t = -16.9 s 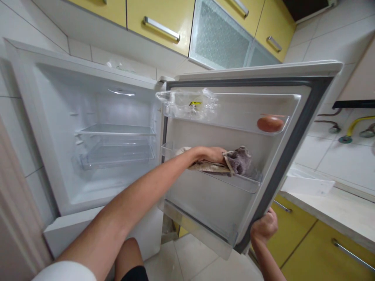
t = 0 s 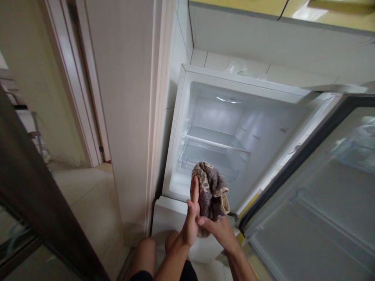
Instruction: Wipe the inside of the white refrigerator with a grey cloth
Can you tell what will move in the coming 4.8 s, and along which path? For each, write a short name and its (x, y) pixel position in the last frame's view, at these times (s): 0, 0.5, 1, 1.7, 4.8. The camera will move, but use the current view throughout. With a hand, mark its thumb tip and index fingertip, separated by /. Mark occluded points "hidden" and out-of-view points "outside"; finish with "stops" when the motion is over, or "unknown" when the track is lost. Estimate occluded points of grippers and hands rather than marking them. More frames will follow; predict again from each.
grey patterned cloth: (210, 194) (220, 191) (203, 186) (231, 184) hidden
left hand: (188, 199)/(198, 179) (207, 198)/(199, 180) (206, 190)/(195, 184) (229, 210)/(211, 173) (178, 143)/(168, 135)
right hand: (197, 216)/(199, 191) (217, 201)/(221, 185) (220, 198)/(230, 182) (228, 190)/(227, 188) unknown

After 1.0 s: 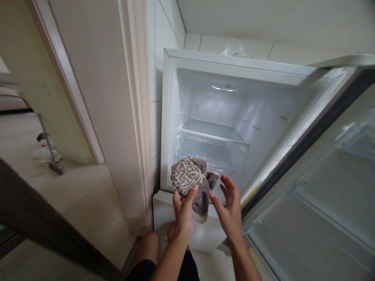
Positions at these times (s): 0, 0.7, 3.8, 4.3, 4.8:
grey patterned cloth: (193, 182) (222, 179) hidden hidden (229, 146)
left hand: (195, 185)/(187, 179) (218, 206)/(201, 167) (171, 137)/(160, 130) stops
right hand: (210, 194)/(222, 177) (219, 185)/(220, 183) unknown

